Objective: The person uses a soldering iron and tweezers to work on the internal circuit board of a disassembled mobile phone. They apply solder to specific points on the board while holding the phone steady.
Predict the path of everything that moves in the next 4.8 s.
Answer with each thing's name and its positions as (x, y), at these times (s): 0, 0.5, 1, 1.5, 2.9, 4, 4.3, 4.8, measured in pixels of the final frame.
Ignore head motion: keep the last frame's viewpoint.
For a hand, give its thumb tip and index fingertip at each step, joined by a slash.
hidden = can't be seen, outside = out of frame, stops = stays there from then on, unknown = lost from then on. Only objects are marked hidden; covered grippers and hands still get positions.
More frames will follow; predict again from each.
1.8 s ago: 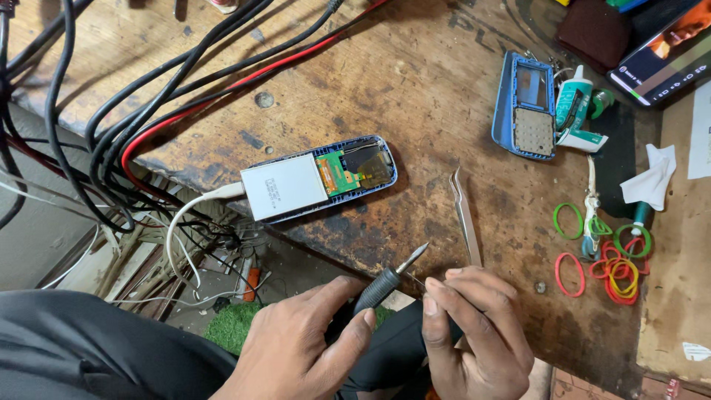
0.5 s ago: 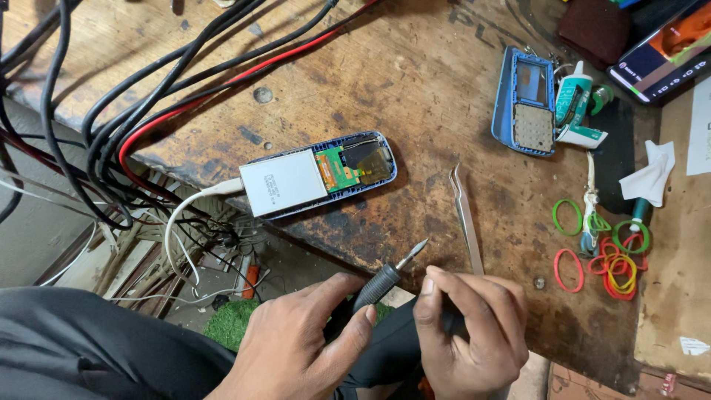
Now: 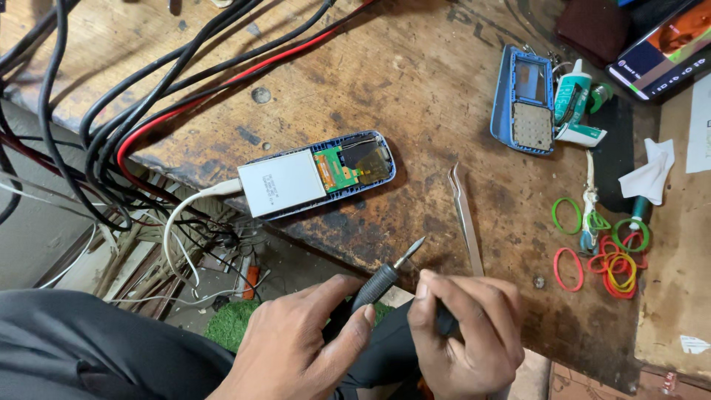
small thin metal blade: (416, 268) (404, 278) (413, 274) (406, 276) (402, 273) stops
left hand: (364, 320)/(358, 295) (369, 320)/(362, 290) (374, 324)/(363, 292) (372, 323)/(363, 292) (367, 311)/(363, 296) (360, 310)/(351, 310) (363, 300)/(355, 307) (354, 306)/(350, 307)
right hand: (428, 281)/(436, 270) (406, 295)/(417, 279) (422, 288)/(433, 274) (411, 294)/(420, 280) (405, 291)/(416, 275) (412, 285)/(425, 271) (404, 285)/(413, 273) (409, 287)/(420, 273)

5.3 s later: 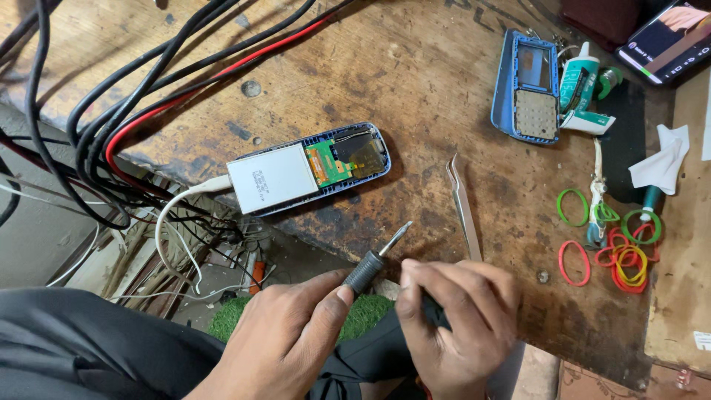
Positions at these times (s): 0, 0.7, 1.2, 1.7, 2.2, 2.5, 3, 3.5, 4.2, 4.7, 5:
black soldering iron: (362, 273) (367, 282) (368, 285) (371, 287) (371, 287) (372, 288) (372, 288) (367, 284) (366, 280) (343, 273) (331, 268)
small thin metal blade: (396, 261) (394, 270) (394, 270) (403, 268) (407, 266) (399, 275) (400, 273) (414, 269) (408, 260) (412, 266) (396, 271)
left hand: (344, 294)/(341, 307) (356, 314)/(338, 305) (364, 315)/(349, 298) (364, 322)/(343, 306) (369, 322)/(346, 303) (370, 321)/(346, 304) (372, 323)/(346, 304) (367, 318)/(346, 297) (363, 306)/(347, 299) (324, 293)/(348, 310) (311, 282)/(339, 302)
right hand: (404, 276)/(414, 262) (398, 289)/(409, 276) (397, 286)/(409, 271) (412, 281)/(423, 268) (417, 280)/(425, 268) (401, 292)/(413, 277) (403, 289)/(416, 273) (418, 283)/(431, 273) (411, 276)/(422, 268) (414, 278)/(426, 271) (402, 286)/(411, 282)

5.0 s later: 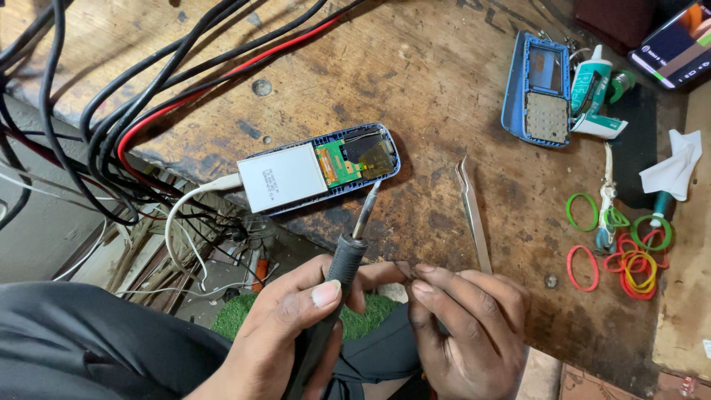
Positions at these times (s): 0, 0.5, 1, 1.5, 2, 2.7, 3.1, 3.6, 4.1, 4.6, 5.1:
black soldering iron: (342, 270) (340, 266) (375, 290) (374, 287) (376, 285) (378, 286) (378, 284) (377, 289) stops
small thin metal blade: (407, 274) (409, 276) (414, 279) (425, 266) (433, 263) (409, 273) (420, 265) (411, 275) stops
left hand: (323, 283)/(349, 304) (326, 278)/(350, 298) (374, 323)/(361, 294) (365, 301)/(359, 298) (362, 304)/(355, 304) (374, 312)/(362, 293) (372, 312)/(358, 294) (373, 319)/(357, 297) (376, 320)/(357, 301) stops
right hand: (412, 290)/(422, 285) (414, 289)/(424, 281) (419, 291)/(432, 283) (429, 275)/(441, 267) (441, 271)/(454, 263) (411, 290)/(426, 278) (420, 290)/(435, 272) (419, 291)/(426, 281) (409, 293)/(420, 286) stops

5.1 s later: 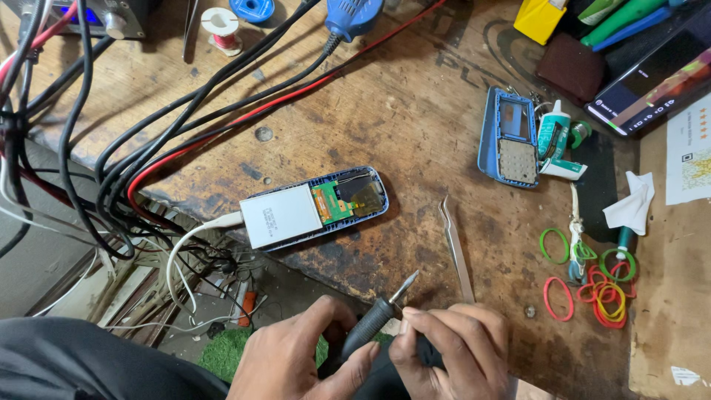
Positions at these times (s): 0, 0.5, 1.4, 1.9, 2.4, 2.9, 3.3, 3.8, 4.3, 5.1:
small thin metal blade: (399, 307) (395, 303) (400, 297) (404, 300) (414, 298) (398, 304) (409, 289) (403, 291) (403, 288) (407, 300)
left hand: (372, 355)/(348, 329) (365, 340)/(352, 322) (364, 342)/(352, 319) (369, 349)/(351, 317) (367, 342)/(358, 316) (365, 339)/(356, 314) (357, 336)/(356, 315) (354, 331)/(355, 315) (351, 326)/(353, 315) (363, 360)/(344, 321)
right hand: (401, 325)/(411, 312) (402, 319)/(406, 308) (405, 314)/(415, 306) (409, 317)/(420, 309) (415, 313)/(427, 306) (402, 316)/(410, 306) (416, 305)/(426, 295) (407, 312)/(419, 298) (407, 310)/(419, 298) (411, 314)/(420, 306)

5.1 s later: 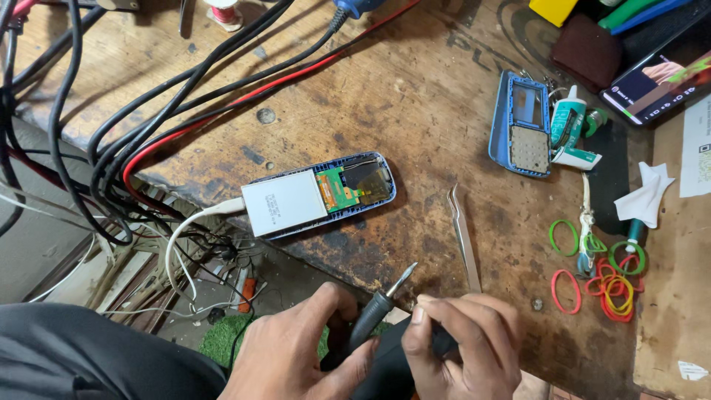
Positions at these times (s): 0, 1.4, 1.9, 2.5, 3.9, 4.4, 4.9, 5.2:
small thin metal blade: (413, 293) (406, 308) (400, 308) (404, 302) (414, 294) (407, 296) (411, 293) (418, 288)
left hand: (367, 353)/(348, 313) (370, 349)/(357, 312) (360, 352)/(355, 308) (359, 347)/(356, 306) (353, 348)/(354, 312) (364, 339)/(352, 312) stops
right hand: (417, 308)/(427, 300) (407, 320)/(419, 313) (405, 320)/(414, 311) (414, 314)/(420, 307) (422, 310)/(432, 297) (415, 312)/(425, 299) (417, 309)/(430, 297) (419, 309)/(433, 297)

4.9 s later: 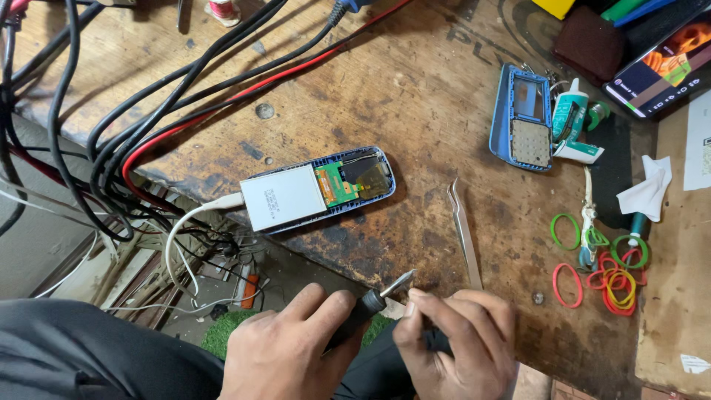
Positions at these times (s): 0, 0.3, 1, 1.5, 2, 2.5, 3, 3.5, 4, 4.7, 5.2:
small thin metal blade: (407, 288) (414, 282) (416, 279) (403, 288) (398, 291) (390, 296) (403, 289) (414, 282) (416, 279) (410, 280) (414, 274)
left hand: (362, 333)/(347, 309) (362, 331)/(349, 306) (365, 331)/(350, 306) (364, 332)/(349, 301) (365, 335)/(352, 301) (366, 336)/(352, 299) (361, 341)/(351, 298) (360, 337)/(351, 296) (361, 337)/(350, 300) (365, 333)/(350, 301) (356, 333)/(347, 290)
right hand: (413, 303)/(425, 291) (415, 304)/(429, 291) (411, 305)/(427, 291) (406, 305)/(418, 293) (406, 303)/(414, 292) (401, 307)/(407, 297) (406, 305)/(414, 294) (415, 299)/(429, 286) (420, 290)/(436, 280) (413, 292)/(427, 281) (416, 288)/(433, 278)

